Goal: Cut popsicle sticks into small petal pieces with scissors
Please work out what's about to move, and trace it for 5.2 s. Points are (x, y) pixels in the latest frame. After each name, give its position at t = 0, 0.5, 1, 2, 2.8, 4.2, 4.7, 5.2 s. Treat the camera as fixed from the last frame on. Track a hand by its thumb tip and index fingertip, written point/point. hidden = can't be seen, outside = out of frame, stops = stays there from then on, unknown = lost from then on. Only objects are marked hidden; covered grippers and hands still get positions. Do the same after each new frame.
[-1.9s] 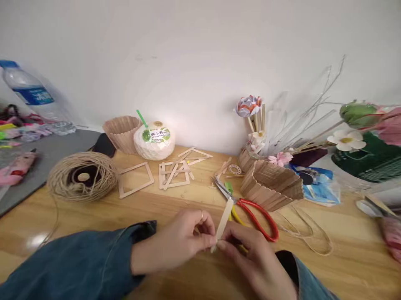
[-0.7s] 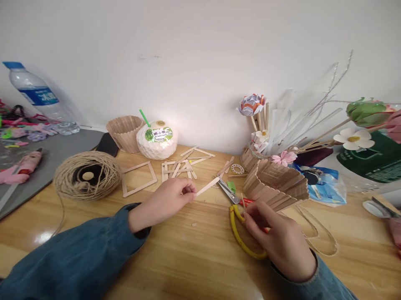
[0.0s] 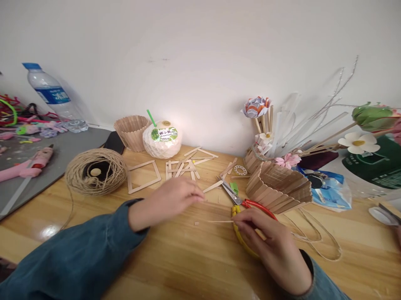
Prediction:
scissors with red and yellow handles: (239, 203) (239, 203) (239, 203) (239, 203) (239, 203) hidden (264, 213) (270, 227)
narrow wooden popsicle stick strip: (222, 222) (231, 214) (231, 214) (227, 214) (225, 222) (207, 201) (217, 215) (223, 218)
left hand: (203, 199)/(206, 203) (191, 196)/(193, 201) (199, 215)/(200, 218) (186, 199)/(183, 196) (224, 222)/(223, 221) (214, 203)/(209, 204) (211, 214)/(224, 213) (225, 223)/(223, 217)
right hand: (239, 220)/(234, 227) (244, 215)/(241, 220) (245, 214)/(240, 218) (243, 216)/(237, 218) (236, 223)/(240, 227) unknown

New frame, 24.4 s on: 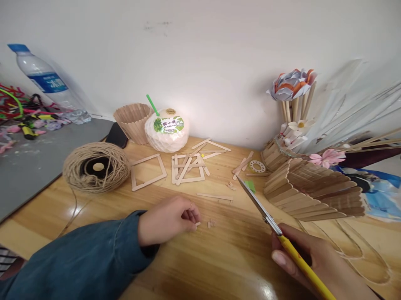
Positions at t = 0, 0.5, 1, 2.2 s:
scissors with red and yellow handles: (277, 231) (265, 222) (267, 220) (271, 223)
narrow wooden popsicle stick strip: hidden (182, 207) (190, 222) (190, 222)
left hand: (195, 227)/(198, 227) (195, 195)/(197, 194) (199, 211)/(200, 214) (186, 176)/(184, 177)
right hand: (261, 241)/(278, 257) (268, 231)/(274, 220) (268, 226)/(275, 220) (268, 233)/(276, 223)

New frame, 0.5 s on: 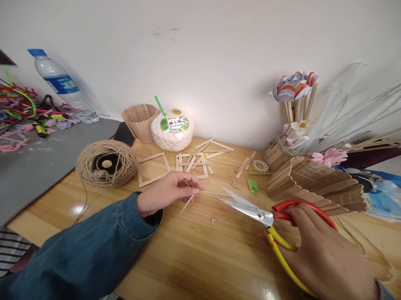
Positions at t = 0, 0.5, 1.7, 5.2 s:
narrow wooden popsicle stick strip: (188, 203) (195, 217) stops
left hand: (201, 191)/(202, 191) (203, 208)/(205, 210) (193, 172)/(191, 174) unknown

